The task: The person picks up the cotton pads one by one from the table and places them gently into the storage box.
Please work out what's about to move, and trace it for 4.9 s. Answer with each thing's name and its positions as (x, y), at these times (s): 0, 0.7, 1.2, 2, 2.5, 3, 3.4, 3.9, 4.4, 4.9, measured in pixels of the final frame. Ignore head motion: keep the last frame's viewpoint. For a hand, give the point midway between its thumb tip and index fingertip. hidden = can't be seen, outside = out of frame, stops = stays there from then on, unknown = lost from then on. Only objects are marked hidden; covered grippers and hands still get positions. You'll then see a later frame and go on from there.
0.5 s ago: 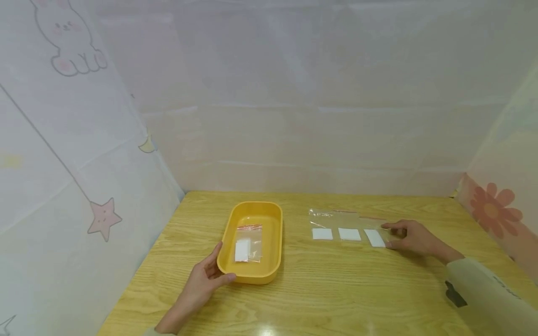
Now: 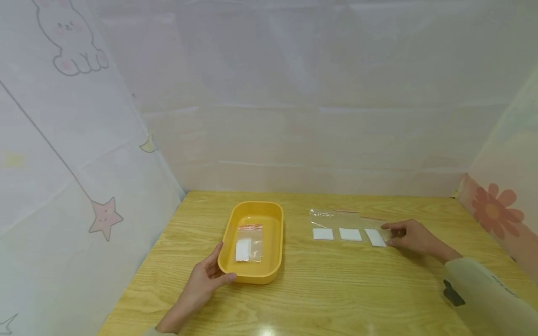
cotton pad in clear zip bag: (379, 232) (376, 232) (376, 232) (377, 224) (356, 220) (311, 223) (275, 229) (251, 235) (247, 240) (247, 244)
right hand: (391, 237) (389, 236) (388, 240) (392, 228) (371, 225) (327, 228) (287, 232) (259, 236) (253, 241) (255, 247)

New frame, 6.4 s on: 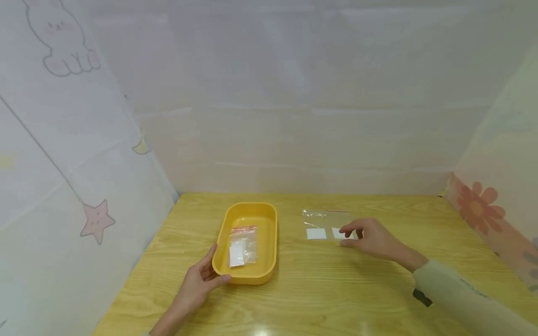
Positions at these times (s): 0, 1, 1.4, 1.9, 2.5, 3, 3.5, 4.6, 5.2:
cotton pad in clear zip bag: (341, 226) (341, 226) (341, 226) (343, 229) (342, 229) (341, 230) (341, 231) (341, 233) (326, 232)
right hand: (346, 240) (359, 232) (357, 230) (357, 232) (354, 234) (353, 237) (354, 239) (355, 237) (339, 231)

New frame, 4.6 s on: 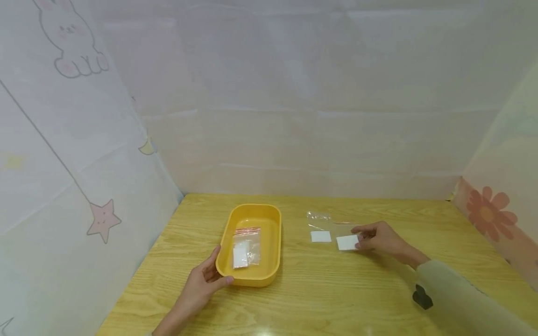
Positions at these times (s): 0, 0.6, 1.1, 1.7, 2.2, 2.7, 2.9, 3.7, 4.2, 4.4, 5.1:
cotton pad in clear zip bag: (346, 236) (330, 235) (304, 232) (261, 231) (246, 237) (244, 245) stops
cotton pad in clear zip bag: (319, 228) (319, 228) (319, 228) (319, 228) (319, 228) (319, 228) (319, 228) (319, 228) (311, 238) (315, 242) (319, 247)
right hand: (360, 240) (343, 234) (315, 228) (270, 229) (249, 239) (253, 249) (254, 251) (305, 235) (321, 251) (328, 253) (332, 255)

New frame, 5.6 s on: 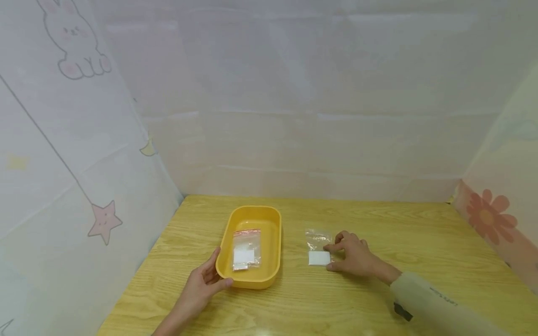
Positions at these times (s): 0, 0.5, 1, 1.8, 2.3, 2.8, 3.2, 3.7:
cotton pad in clear zip bag: (319, 248) (318, 251) (317, 253) (315, 257) (307, 246) (267, 233) (245, 241) (240, 248)
right hand: (330, 260) (330, 262) (331, 258) (329, 255) (322, 246) (283, 234) (258, 241) (256, 249)

